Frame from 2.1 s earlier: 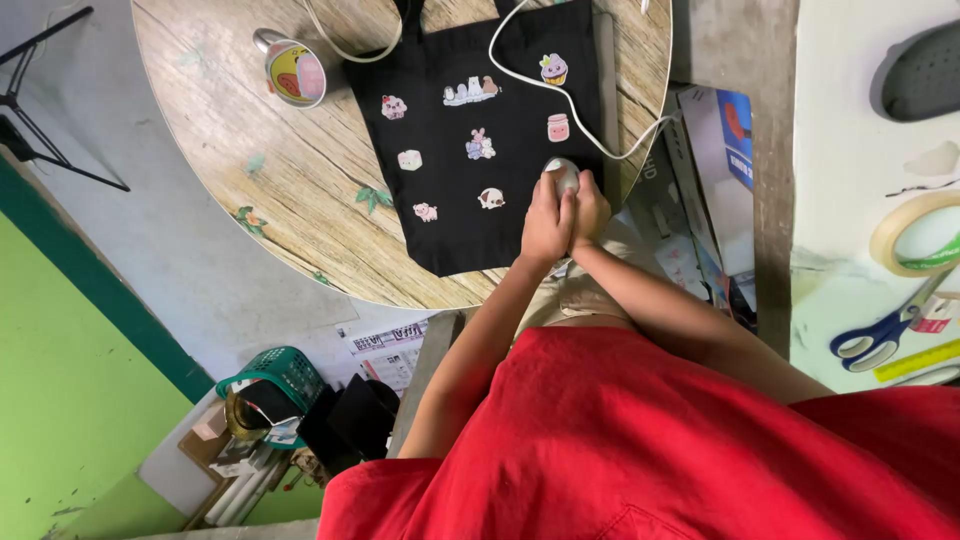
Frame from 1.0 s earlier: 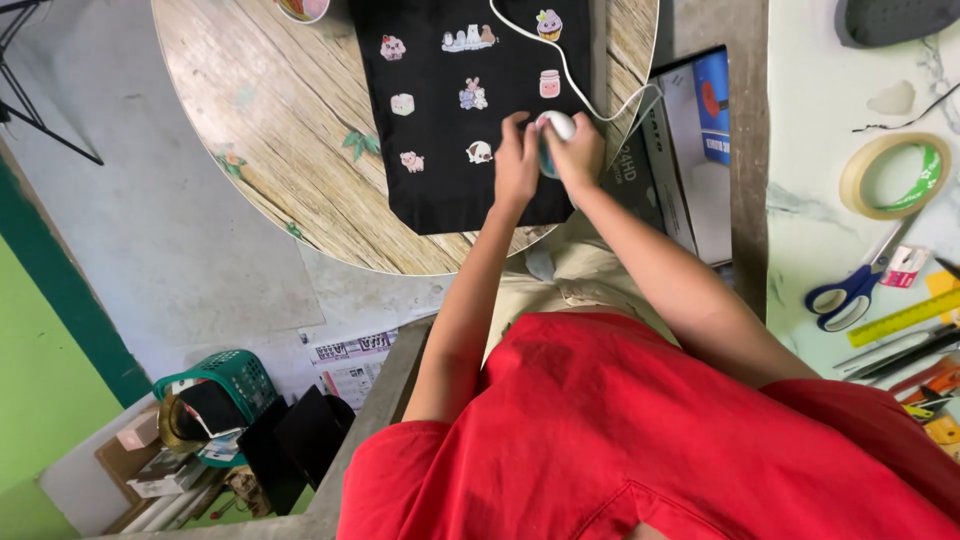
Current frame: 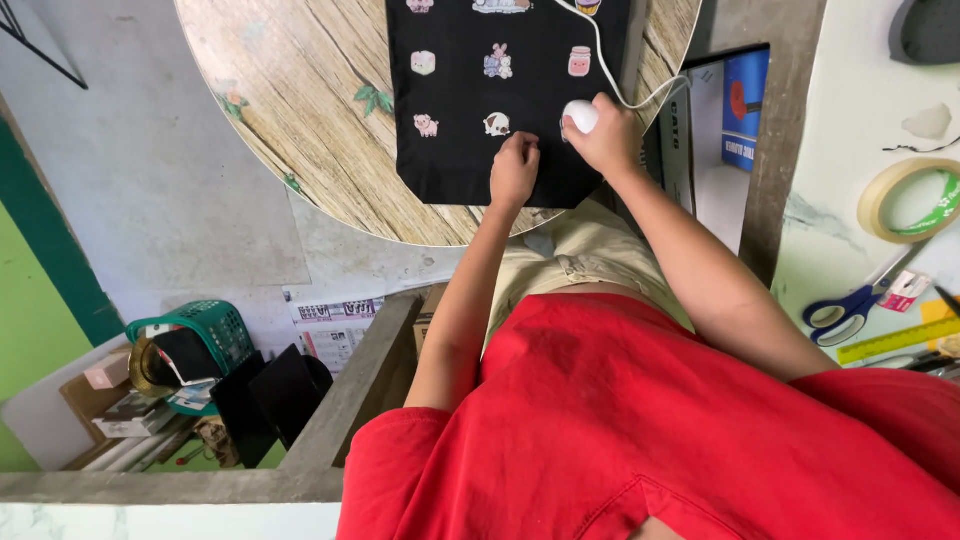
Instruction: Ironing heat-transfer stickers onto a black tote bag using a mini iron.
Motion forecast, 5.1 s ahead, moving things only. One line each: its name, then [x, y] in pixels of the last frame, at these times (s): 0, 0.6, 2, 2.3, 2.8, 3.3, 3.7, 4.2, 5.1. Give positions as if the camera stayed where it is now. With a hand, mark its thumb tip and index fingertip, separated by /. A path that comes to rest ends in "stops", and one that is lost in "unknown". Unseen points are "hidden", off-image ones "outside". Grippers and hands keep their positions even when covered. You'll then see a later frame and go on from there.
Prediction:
left hand: [534, 144]/[533, 139] [536, 147]/[535, 141] [556, 127]/[557, 116] [567, 127]/[560, 106] [583, 149]/[573, 89] [585, 144]/[577, 82] [589, 140]/[580, 77] [630, 93]/[634, 83] [620, 113]/[629, 83]
right hand: [564, 119]/[590, 117] [562, 113]/[589, 112] [555, 93]/[580, 104] [566, 87]/[585, 106] [580, 102]/[579, 107] [570, 108]/[581, 100] [571, 106]/[581, 97] [577, 102]/[582, 93] [621, 100]/[612, 93]

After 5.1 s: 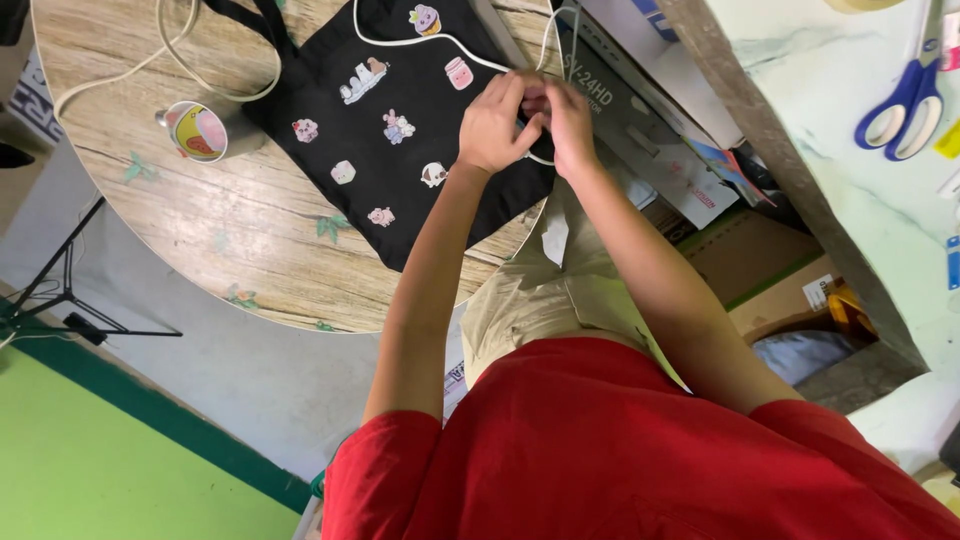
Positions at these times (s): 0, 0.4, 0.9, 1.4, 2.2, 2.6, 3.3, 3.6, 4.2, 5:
white and blue corded mini iron: [519, 120] [497, 116] [490, 118] [489, 122] stops
left hand: [541, 116]/[531, 85] [525, 125]/[541, 96] [507, 109]/[536, 103] [489, 106]/[523, 99] [533, 156]/[531, 136] [509, 121]/[530, 115] [538, 159]/[537, 131] [539, 162]/[538, 133] [509, 124]/[531, 122] [492, 119]/[520, 119]
right hand: [543, 85]/[531, 86] [462, 126]/[492, 89] [465, 127]/[494, 102] [472, 133]/[490, 108] [477, 133]/[491, 116] stops

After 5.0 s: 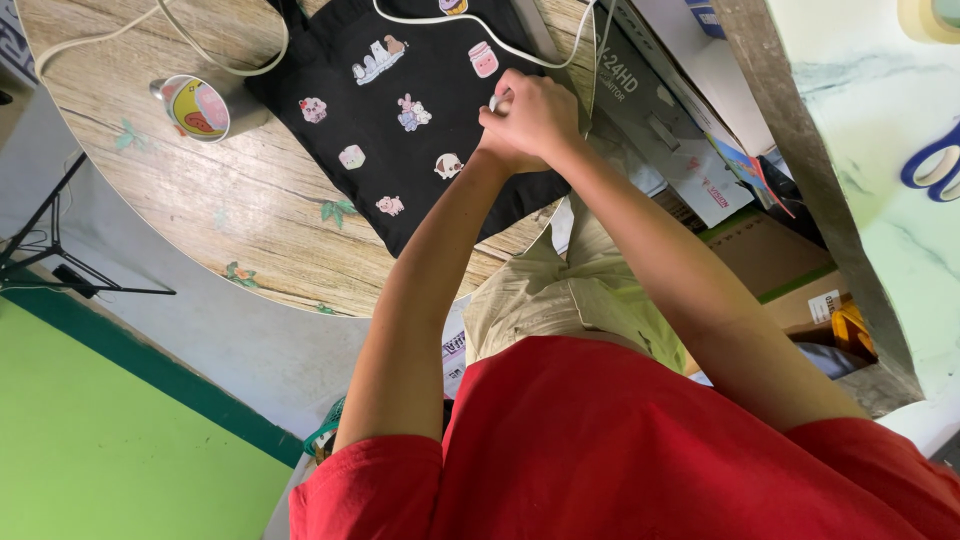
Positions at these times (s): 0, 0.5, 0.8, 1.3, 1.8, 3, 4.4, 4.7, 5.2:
white and blue corded mini iron: [501, 106] [503, 108] [505, 108] [514, 124] [516, 123] [518, 108] [520, 91] stops
left hand: [508, 96]/[538, 98] [508, 97]/[534, 105] [545, 116]/[567, 111] [524, 107]/[544, 104] [540, 115]/[553, 102] [481, 105]/[488, 91] [502, 79]/[520, 34] [503, 76]/[521, 33] [507, 66]/[538, 35]
right hand: [483, 112]/[502, 97] [487, 114]/[505, 101] [488, 115]/[506, 103] [498, 130]/[508, 117] [499, 129]/[507, 115] [506, 111]/[511, 99] [502, 92]/[513, 83] stops

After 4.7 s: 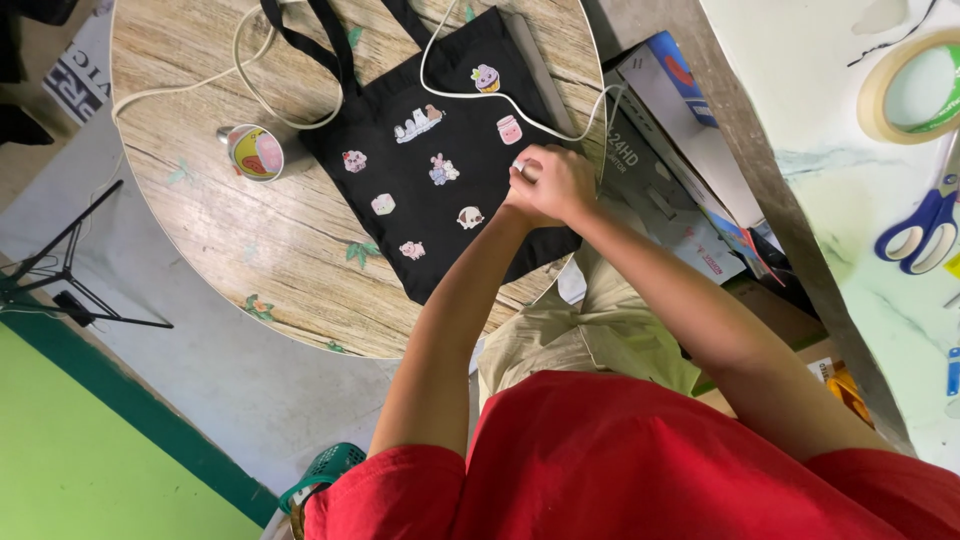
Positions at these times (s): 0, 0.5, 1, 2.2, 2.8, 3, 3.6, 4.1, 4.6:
left hand: [509, 153]/[528, 120] [513, 146]/[542, 123] [512, 158]/[523, 142] [569, 160]/[560, 156] [555, 175]/[549, 163] [555, 181]/[552, 168] [563, 193]/[547, 171] [551, 201]/[539, 187] [551, 193]/[530, 165]
right hand: [512, 169]/[522, 163] [514, 167]/[523, 161] [520, 167]/[528, 160] [505, 168]/[507, 167] [495, 195]/[503, 192] [492, 200]/[499, 196] [482, 195]/[491, 194] [480, 191]/[494, 197] [483, 192]/[488, 171]

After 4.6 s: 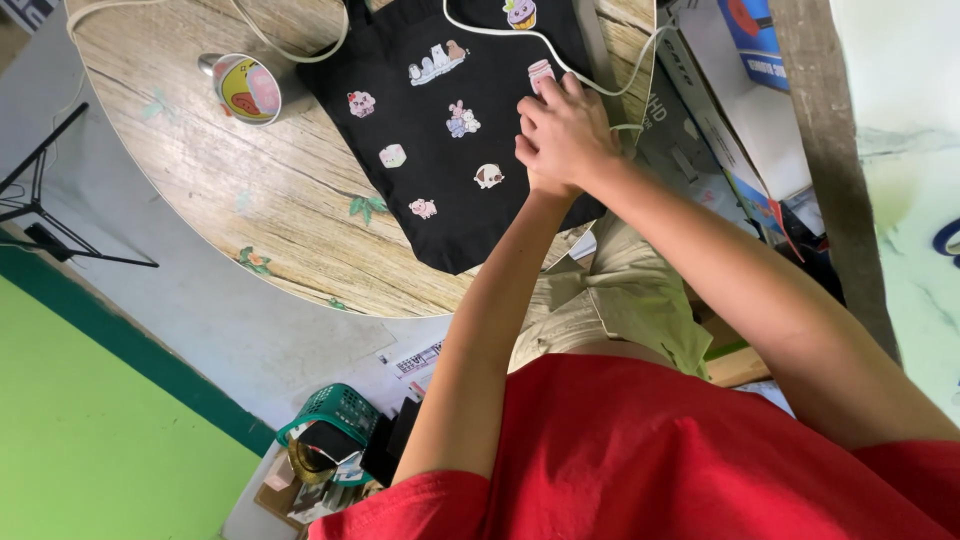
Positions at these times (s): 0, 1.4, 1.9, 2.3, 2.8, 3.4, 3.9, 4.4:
left hand: [588, 144]/[568, 110] [586, 153]/[565, 124] [593, 153]/[566, 112] [597, 149]/[578, 116] [594, 148]/[572, 111] [540, 203]/[514, 166] [541, 203]/[512, 164] [590, 143]/[559, 99]
right hand: [524, 141]/[532, 117] [523, 137]/[533, 127] [525, 137]/[536, 127] [527, 134]/[538, 127] stops

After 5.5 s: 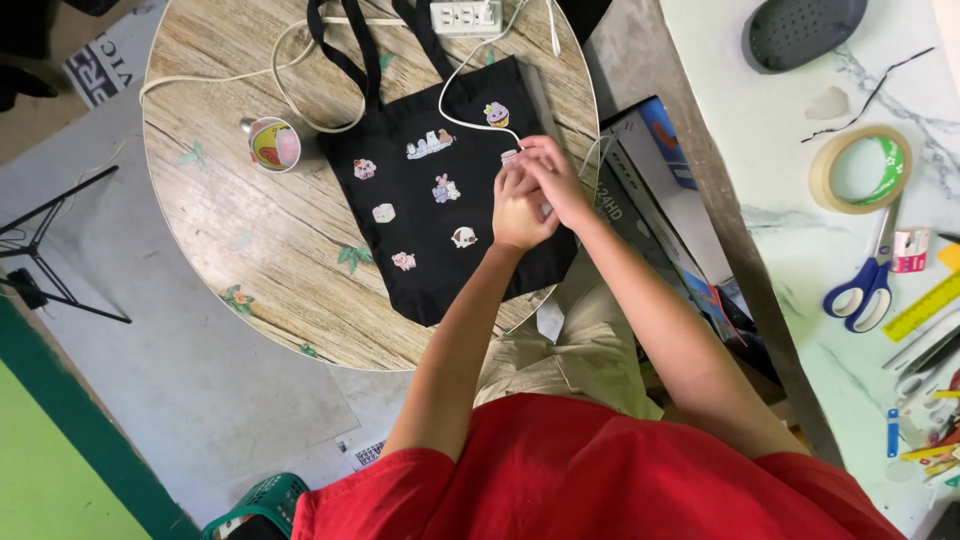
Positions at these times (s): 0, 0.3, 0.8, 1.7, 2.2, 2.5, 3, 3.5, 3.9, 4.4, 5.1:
white and blue corded mini iron: [543, 202] [542, 195] hidden hidden hidden [516, 205] [513, 194] [523, 200] [519, 204] [519, 205] [526, 228]
left hand: [557, 205]/[550, 182] [546, 185]/[535, 164] [544, 175]/[522, 145] [536, 183]/[541, 158] [538, 194]/[544, 171] [511, 190]/[510, 175] [486, 222]/[484, 208] [493, 230]/[492, 214] [507, 240]/[507, 220] [508, 238]/[503, 213] [508, 240]/[495, 212]
right hand: [523, 161]/[521, 146] [547, 144]/[535, 145] [508, 175]/[516, 176] [523, 195]/[530, 197] [525, 190]/[532, 191] [505, 185]/[519, 192] [510, 207]/[508, 180] [516, 207]/[523, 180] [516, 210]/[522, 184] [514, 211]/[520, 185] [518, 235]/[526, 209]

